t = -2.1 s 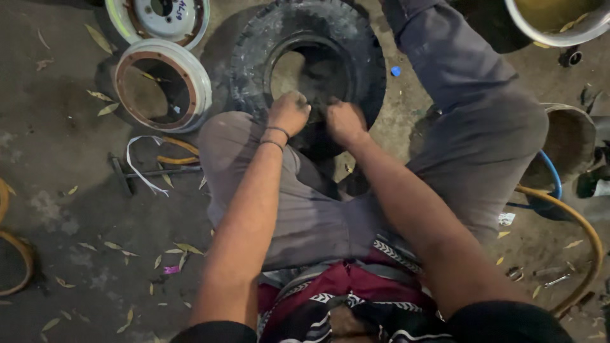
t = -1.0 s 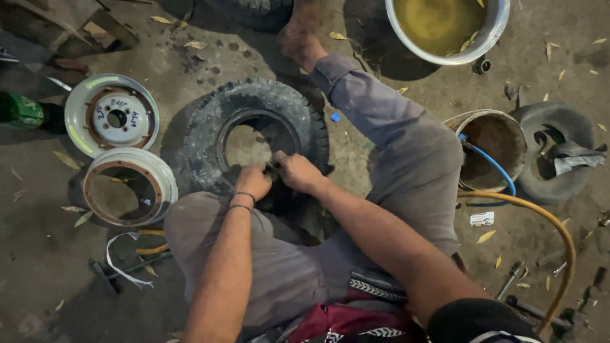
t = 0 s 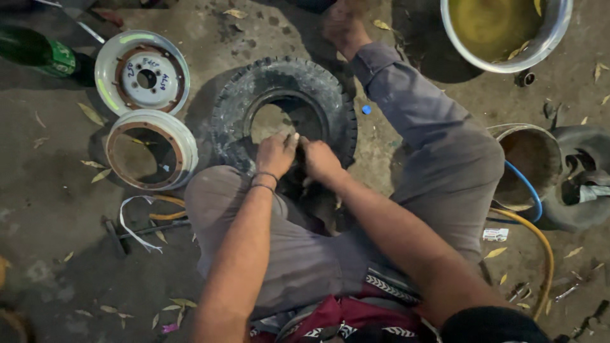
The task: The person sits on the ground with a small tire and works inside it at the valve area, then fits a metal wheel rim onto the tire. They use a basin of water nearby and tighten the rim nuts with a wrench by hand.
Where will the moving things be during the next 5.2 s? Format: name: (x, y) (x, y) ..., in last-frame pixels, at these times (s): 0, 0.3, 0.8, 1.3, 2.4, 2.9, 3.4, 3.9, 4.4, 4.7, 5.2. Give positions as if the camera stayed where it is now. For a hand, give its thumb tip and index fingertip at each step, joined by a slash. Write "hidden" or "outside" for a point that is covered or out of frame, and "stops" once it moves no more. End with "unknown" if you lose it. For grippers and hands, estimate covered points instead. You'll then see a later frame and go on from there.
small black tire: (285, 122) (285, 122) (286, 127) (284, 127) (279, 124) (282, 124) (279, 123) (279, 122) (282, 121) (286, 122) (300, 136)
left hand: (297, 135)/(291, 137) (302, 143)/(296, 141) (309, 148)/(308, 137) (301, 148)/(305, 138) (296, 143)/(293, 138) (299, 144)/(298, 132) (298, 144)/(295, 139) (296, 140)/(292, 136) (301, 138)/(295, 135) (303, 145)/(308, 134) (322, 157)/(313, 148)
right hand: (302, 154)/(300, 143) (304, 154)/(303, 146) (309, 157)/(310, 155) (302, 158)/(304, 153) (299, 159)/(300, 153) (301, 156)/(308, 151) (295, 154)/(298, 148) (297, 152)/(302, 149) (299, 153)/(303, 149) (306, 154)/(306, 149) (548, 117)/(548, 113)

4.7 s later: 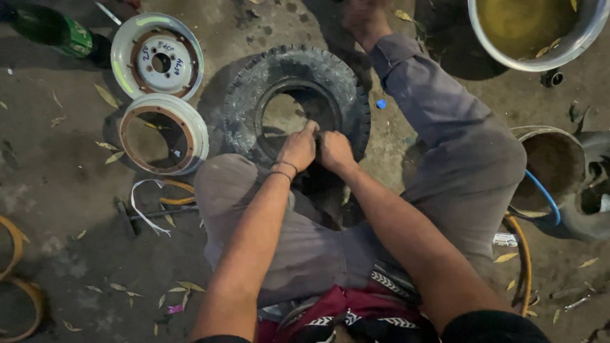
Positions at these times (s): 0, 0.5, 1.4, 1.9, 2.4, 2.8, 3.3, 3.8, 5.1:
small black tire: (296, 112) (308, 126) (296, 120) (293, 130) (294, 133) (295, 118) (292, 108) stops
orange air hose with blue nozzle: (524, 252) (524, 252) (524, 252) (505, 279) outside (377, 236) (350, 185) hidden hidden
left hand: (313, 137)/(318, 126) (331, 150)/(323, 140) (314, 159)/(308, 151) (312, 163)/(309, 156) (315, 154)/(306, 148) (311, 155)/(314, 151) (306, 145)/(308, 141) (303, 134)/(306, 130) (311, 130)/(308, 132)
right hand: (315, 146)/(315, 141) (575, 117)/(576, 113) (414, 189)/(417, 182) (551, 219)/(567, 205) (348, 298)/(334, 269) (328, 199)/(331, 207) (313, 141)/(312, 145) (302, 142)/(301, 135) (307, 148)/(308, 146)

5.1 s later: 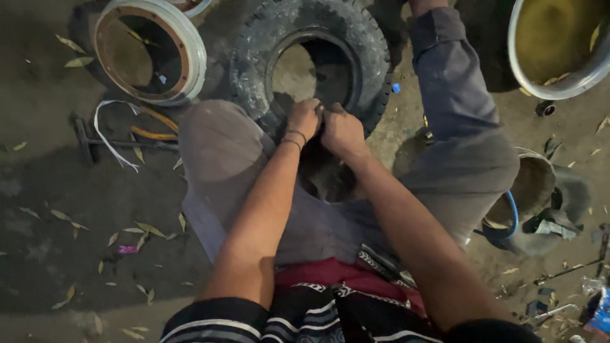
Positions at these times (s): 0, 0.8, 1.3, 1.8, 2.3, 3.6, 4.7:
white rim half with rusty flange: (150, 51) (150, 51) (154, 44) (168, 23) (310, 91) (148, 78) (148, 78)
gray rim half with green marks: (193, 6) (193, 6) (193, 6) (193, 6) (193, 6) outside outside
hub disc with handwriting: outside outside outside outside outside outside (156, 83)
orange air hose with blue nozzle: hidden (522, 47) (524, 99) stops
left hand: (327, 100)/(323, 101) (337, 127)/(326, 119) (214, 32)/(190, 15) (197, 28)/(160, 16) (247, 82)/(257, 70) outside outside
right hand: (322, 120)/(323, 117) (502, 77)/(526, 46) (443, 69)/(454, 59) (430, 70)/(437, 62) (357, 110)/(356, 86) (361, 93)/(362, 75) (350, 98)/(352, 88)

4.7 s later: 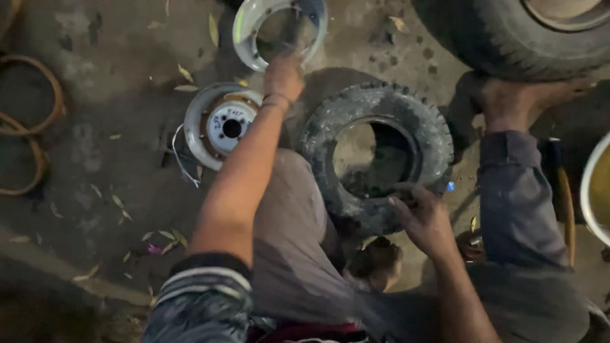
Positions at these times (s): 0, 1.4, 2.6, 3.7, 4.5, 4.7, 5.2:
gray rim half with green marks: (279, 29) (383, 211) (374, 176) (363, 159) (375, 155) (366, 159) (370, 165)
left hand: (301, 65)/(300, 62) (365, 186)/(377, 163) (356, 148)/(360, 134) (372, 181)/(370, 171) (346, 88)/(334, 87) (342, 94)/(332, 91) (349, 114)/(334, 90)
right hand: (393, 203)/(399, 193) (417, 209)/(423, 194) (397, 194)/(414, 194) (387, 188)/(403, 188) (396, 113)/(429, 105) (395, 115)/(424, 107) (400, 175)/(441, 160)

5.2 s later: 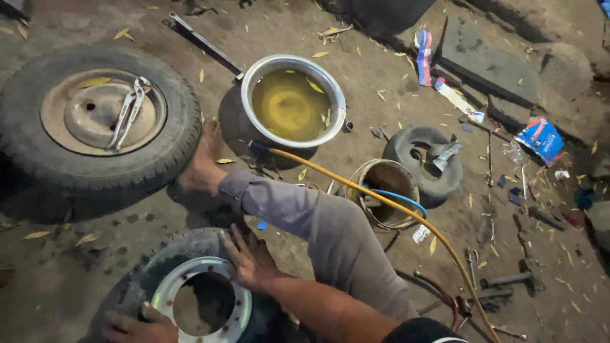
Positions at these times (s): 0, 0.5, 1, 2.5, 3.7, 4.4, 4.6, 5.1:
small black tire: (195, 295) (200, 300) (212, 319) (195, 288) (216, 258) (221, 252) (226, 244) (223, 239)
white rim half with rusty flange: outside outside outside outside outside (120, 326) (166, 301) (174, 304)
gray rim half with green marks: (202, 301) (199, 302) (214, 317) (197, 288) (189, 283) (193, 272) (199, 263) (196, 257)
hub disc with handwriting: outside outside outside outside (157, 342) (186, 328) stops
left hand: (147, 304)/(111, 319) (132, 303)/(105, 312) (276, 323)/(266, 313) outside outside/(152, 340) outside outside (164, 333)/(143, 342)
right hand: (226, 270)/(223, 232) (228, 276)/(228, 248) (230, 325)/(229, 301) outside/(181, 338) (219, 248)/(199, 232) (218, 239)/(198, 226) (226, 228)/(210, 217) (225, 224)/(209, 210)

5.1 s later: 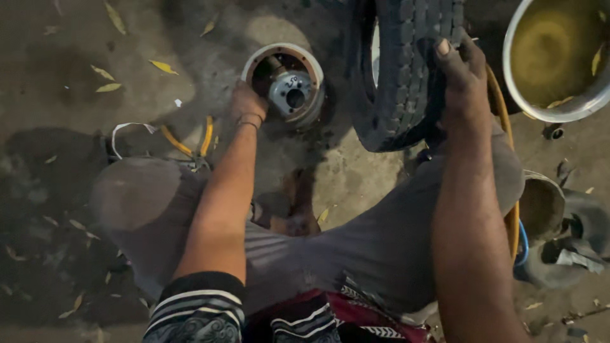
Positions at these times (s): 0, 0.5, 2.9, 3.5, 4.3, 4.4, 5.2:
small black tire: (405, 67) (401, 67) (300, 101) (294, 105) stops
white rim half with rusty flange: (283, 84) (301, 99) hidden hidden hidden hidden hidden
gray rim half with green marks: (376, 52) (375, 54) (301, 103) (295, 105) stops
left hand: (262, 92)/(246, 81) (278, 108)/(273, 107) (293, 74)/(289, 67) (300, 119)/(295, 111) (298, 111)/(296, 111) stops
right hand: (446, 47)/(436, 25) (440, 55)/(434, 30) (355, 81)/(375, 78) (472, 88)/(477, 86) (438, 91)/(440, 88) (438, 90)/(440, 85) (430, 93)/(435, 90)

